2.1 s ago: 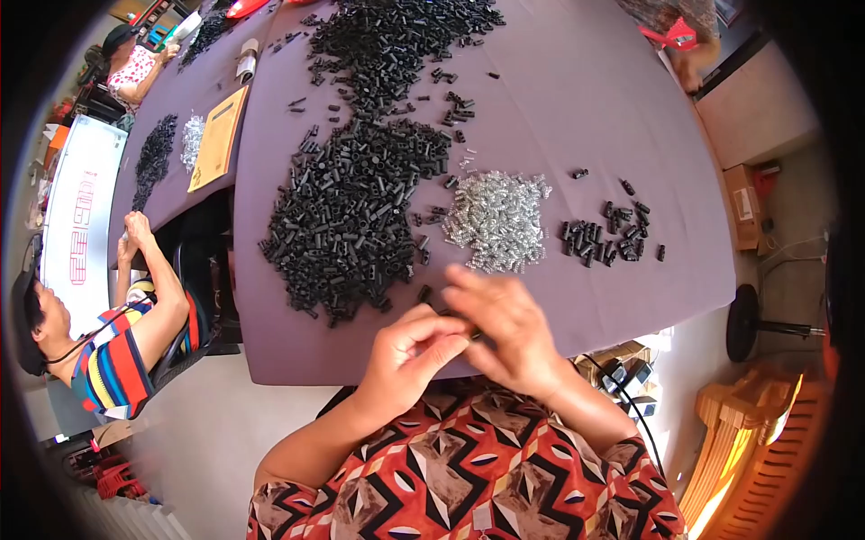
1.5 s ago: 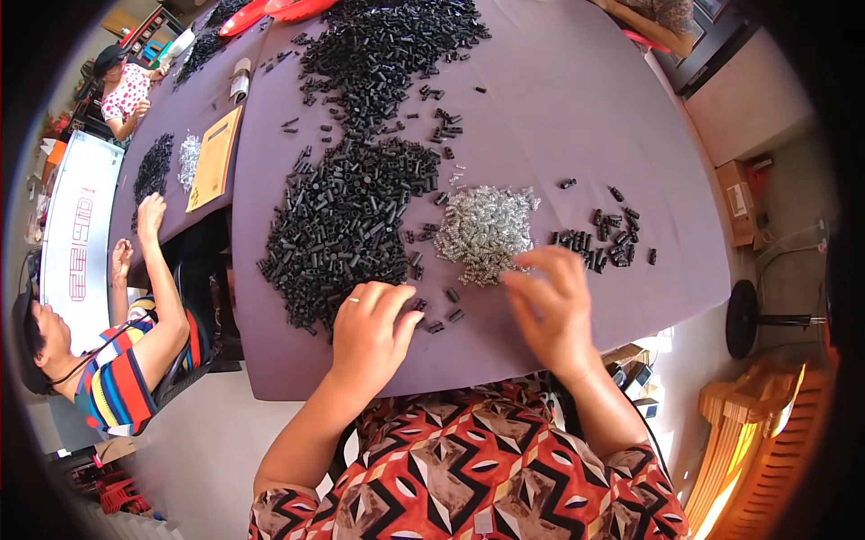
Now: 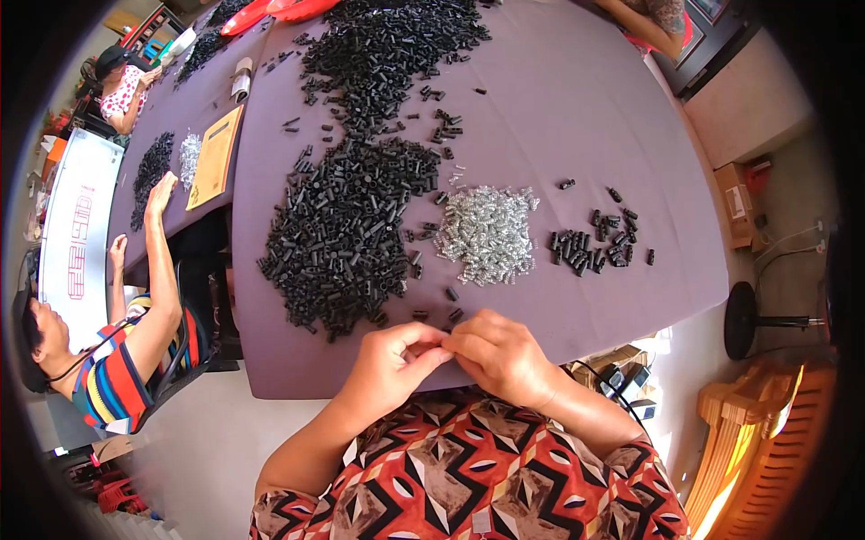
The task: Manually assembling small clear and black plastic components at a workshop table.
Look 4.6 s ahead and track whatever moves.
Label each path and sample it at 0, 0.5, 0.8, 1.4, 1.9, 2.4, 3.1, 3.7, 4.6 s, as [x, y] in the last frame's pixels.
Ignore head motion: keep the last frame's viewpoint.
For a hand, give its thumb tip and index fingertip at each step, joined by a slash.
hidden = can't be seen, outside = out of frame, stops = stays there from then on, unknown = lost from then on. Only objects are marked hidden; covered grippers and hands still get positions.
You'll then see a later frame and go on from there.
small silvery spring: hidden hidden hidden hidden hidden [482, 310] [456, 320] [450, 327] [439, 338]
left hand: [446, 352]/[446, 342] [427, 359]/[428, 351] [427, 359]/[427, 347] [472, 357]/[466, 344] [437, 351]/[437, 337] [432, 350]/[434, 338] stops
right hand: [459, 354]/[451, 342] outside outside [484, 293]/[479, 278] [497, 309]/[486, 295] [512, 330]/[496, 303] [483, 337]/[469, 319] [471, 324]/[462, 310] [455, 341]/[450, 331]

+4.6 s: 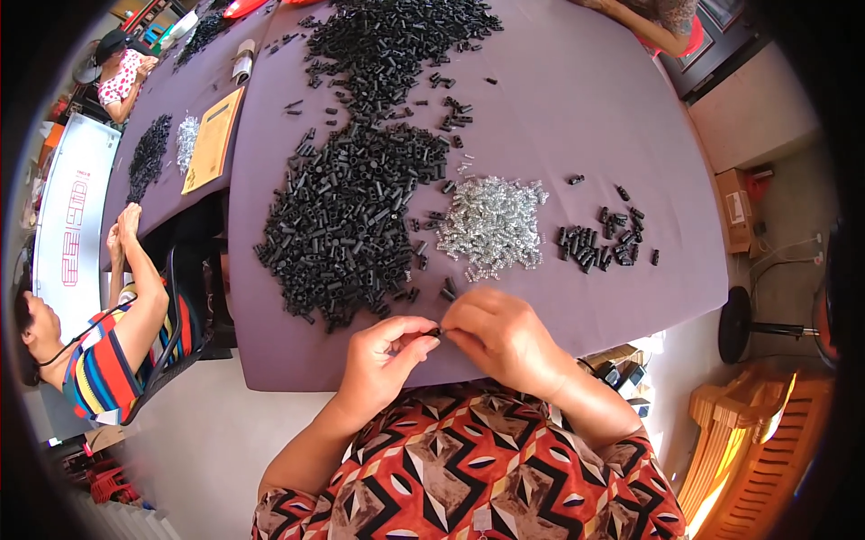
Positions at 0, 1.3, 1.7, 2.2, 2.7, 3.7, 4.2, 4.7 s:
black plastic sleeve: [431, 332] [444, 335] [438, 343] [394, 337] [375, 328] [434, 336] [434, 335] [432, 345]
left hand: [431, 343]/[433, 329] [441, 346]/[445, 333] [441, 351]/[440, 336] [395, 346]/[395, 336] [375, 334]/[375, 324] [433, 347]/[435, 335] [435, 346]/[434, 335] [435, 353]/[436, 346]
right hand: [457, 335]/[453, 324] [473, 335]/[470, 325] [460, 352]/[455, 343] [446, 350]/[427, 324] [406, 297]/[409, 292] [450, 341]/[441, 331] [451, 338]/[439, 324] [447, 340]/[440, 334]

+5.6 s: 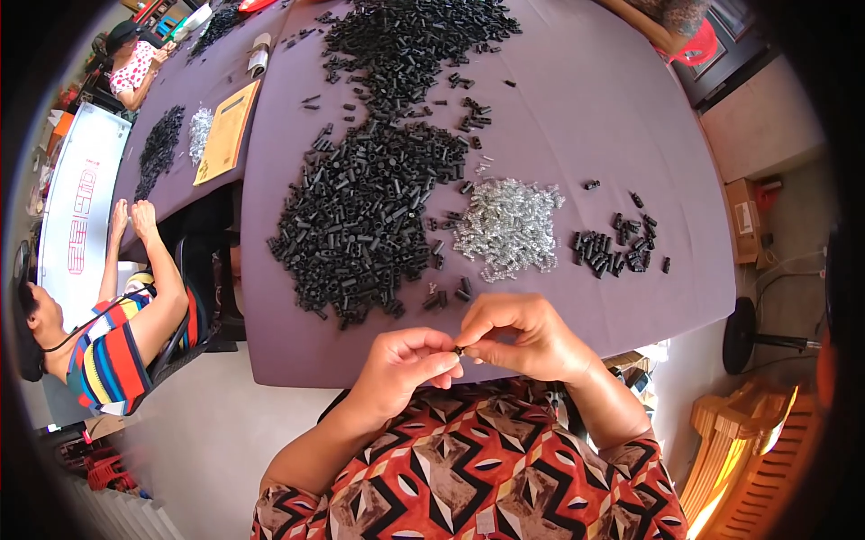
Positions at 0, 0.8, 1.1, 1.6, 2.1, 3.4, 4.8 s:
black plastic sleeve: [457, 351] [466, 331] [474, 348] [488, 360] hidden [581, 278] [581, 278]
black plastic insert: [459, 350] [470, 343] [475, 340] [490, 356] hidden hidden hidden
left hand: [451, 357]/[457, 351] [459, 337]/[461, 325] [454, 337]/[479, 347] [476, 357]/[483, 350] [423, 301]/[431, 289] [426, 278]/[424, 273] [438, 327]/[437, 314]
right hand: [471, 348]/[461, 346] [457, 353]/[457, 301] [457, 364]/[462, 316] [473, 366]/[476, 325] [523, 298]/[524, 266] [495, 309]/[496, 287] [489, 308]/[487, 298]

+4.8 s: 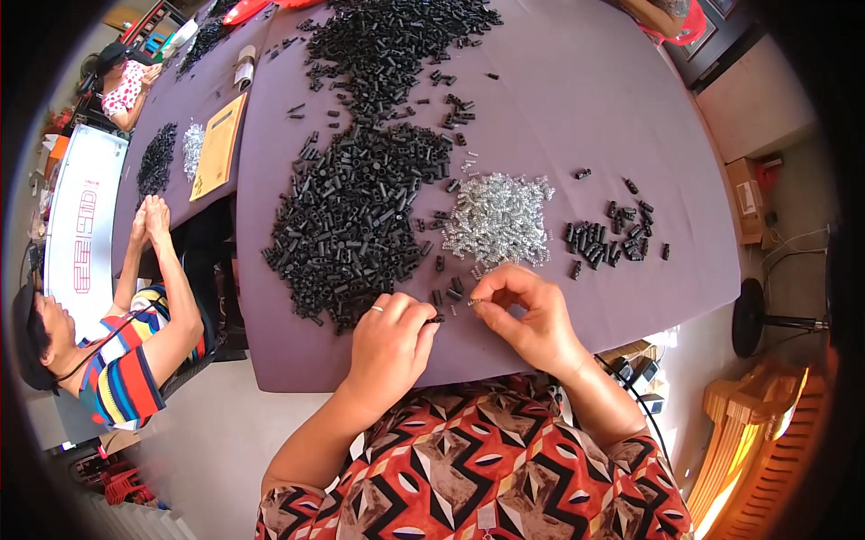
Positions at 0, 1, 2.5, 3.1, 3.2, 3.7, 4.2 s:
black plastic sleeve: [435, 320] [441, 331] [441, 355] [395, 324] [397, 325] [439, 337] [447, 335]
small silvery spring: [473, 301] [453, 330] hidden hidden hidden hidden hidden
left hand: [433, 328]/[430, 314] [442, 343]/[436, 327] [436, 360]/[439, 333] [390, 333]/[395, 326] [392, 334]/[397, 325] [436, 347]/[439, 340] [443, 343]/[448, 339]
right hand: [481, 306]/[478, 296] [462, 334]/[455, 326] [452, 363]/[439, 349] [421, 283]/[420, 280] [417, 290]/[419, 286] [454, 332]/[446, 329] [460, 332]/[452, 326]

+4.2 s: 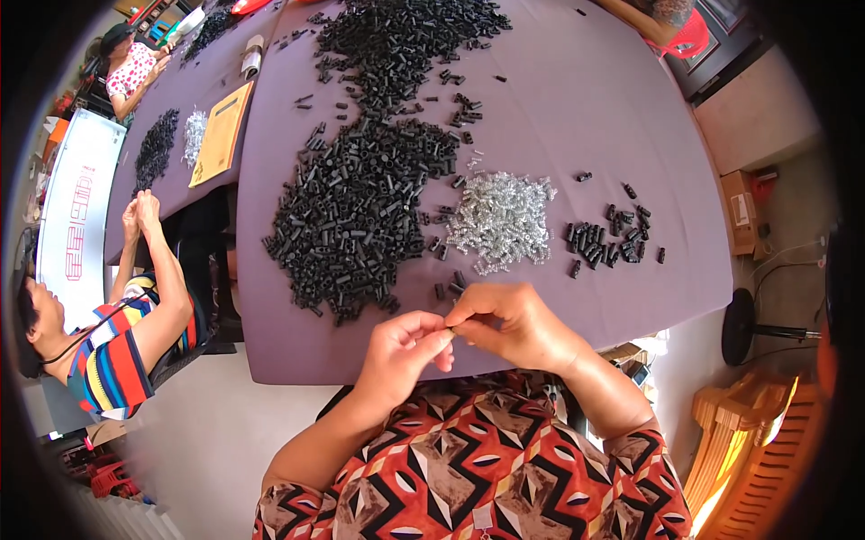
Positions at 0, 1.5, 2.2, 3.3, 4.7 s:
black plastic sleeve: hidden [389, 300] hidden hidden [435, 332]
left hand: [445, 336]/[449, 333] [385, 305]/[382, 296] [427, 303]/[440, 288] [434, 378]/[436, 365] [427, 338]/[426, 325]
right hand: [462, 326]/[455, 319] [564, 264]/[574, 225] [465, 315]/[469, 308] [440, 378]/[440, 365] [449, 333]/[444, 328]

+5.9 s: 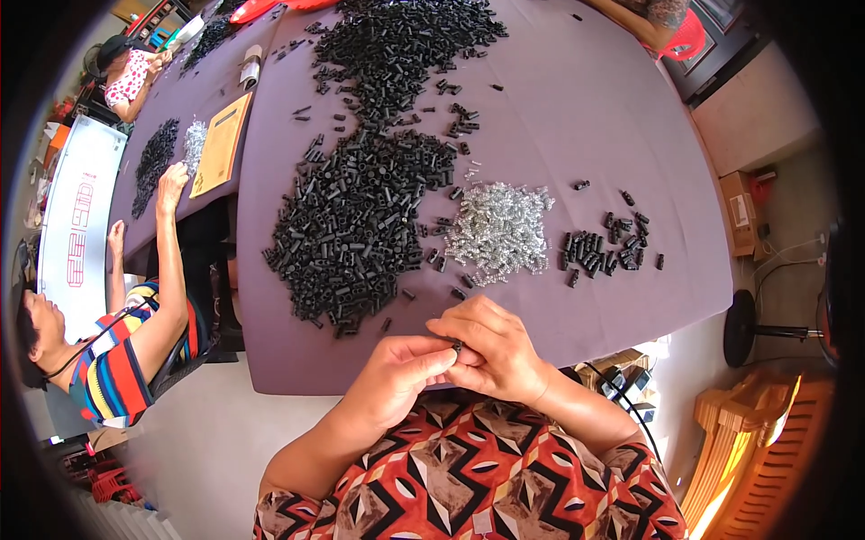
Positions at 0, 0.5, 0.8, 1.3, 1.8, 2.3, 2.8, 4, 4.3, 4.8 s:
black plastic sleeve: [457, 348] [480, 347] hidden hidden hidden hidden hidden hidden hidden hidden
black plastic insert: [459, 344] [482, 344] hidden hidden hidden hidden hidden hidden hidden hidden
black plastic sleeve: hidden hidden [426, 347] [434, 335] [442, 321] hidden hidden hidden [469, 328] [458, 323]
small silvery spring: [502, 319] [502, 319] [502, 319] [497, 316] [492, 313] [482, 314] [472, 315] [473, 327] [474, 330] [465, 323]
left hand: [444, 352]/[470, 354] [445, 350]/[457, 346] [428, 358]/[420, 341] [410, 306]/[416, 289] [437, 327]/[438, 318] [448, 325]/[448, 308] [460, 326]/[467, 312] [464, 327]/[465, 316] [463, 331]/[460, 325] [454, 330]/[458, 326]
right hand: [438, 368]/[436, 322] [468, 351]/[465, 308] [571, 275]/[586, 229] [481, 315]/[477, 296] [504, 316]/[505, 307] [474, 332]/[474, 314] [473, 325]/[471, 318] [473, 322]/[475, 320] [474, 332]/[474, 329] [469, 328]/[465, 315]

